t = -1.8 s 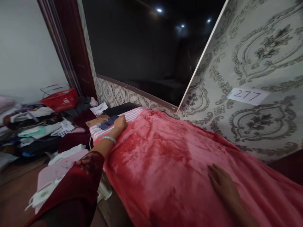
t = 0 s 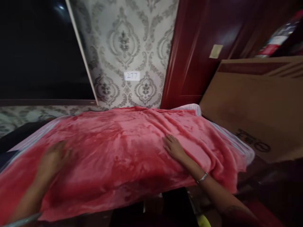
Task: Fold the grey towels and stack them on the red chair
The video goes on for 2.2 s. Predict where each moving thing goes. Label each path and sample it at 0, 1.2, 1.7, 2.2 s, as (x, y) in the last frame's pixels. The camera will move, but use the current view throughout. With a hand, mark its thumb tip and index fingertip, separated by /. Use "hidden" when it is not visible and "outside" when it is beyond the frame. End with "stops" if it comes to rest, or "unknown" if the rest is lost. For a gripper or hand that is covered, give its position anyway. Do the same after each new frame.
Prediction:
pink-red plush blanket: (133, 144) (125, 133) (125, 138) (125, 138)
left hand: (80, 145)/(80, 139) (148, 138)/(148, 130) (147, 140)/(149, 130) (150, 138)/(151, 128)
right hand: (164, 146)/(162, 139) (196, 114)/(197, 114) (192, 111)/(192, 111) (188, 110)/(191, 106)

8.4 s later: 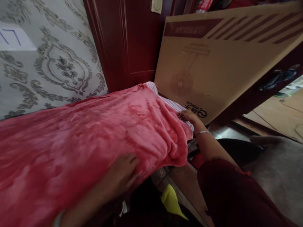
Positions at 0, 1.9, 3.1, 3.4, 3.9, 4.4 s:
pink-red plush blanket: (54, 158) (46, 176) (49, 169) (48, 170) (52, 167) (99, 155)
left hand: (137, 171)/(139, 166) (129, 173)/(133, 169) (91, 177)/(90, 161) (87, 179)/(89, 164) (86, 179)/(88, 166) (87, 176)/(91, 167)
right hand: (178, 113)/(178, 116) (193, 120)/(194, 118) (186, 121)/(187, 120) (197, 119)/(196, 119) (180, 117)/(181, 111) (167, 122)/(167, 118)

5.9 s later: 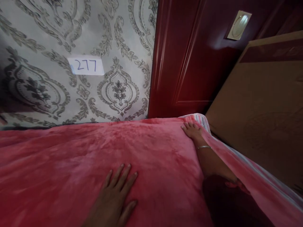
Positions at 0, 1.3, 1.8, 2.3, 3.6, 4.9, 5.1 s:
pink-red plush blanket: (85, 180) (85, 180) (85, 180) (85, 180) (116, 180) (114, 182) (114, 190)
left hand: (133, 199)/(138, 174) (136, 225)/(136, 190) unknown

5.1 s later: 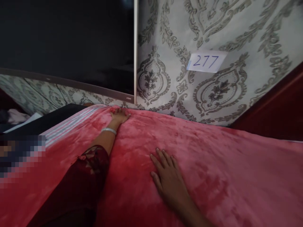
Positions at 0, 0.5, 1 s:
left hand: (129, 114)/(125, 110) (129, 122)/(127, 115) (132, 147)/(132, 133)

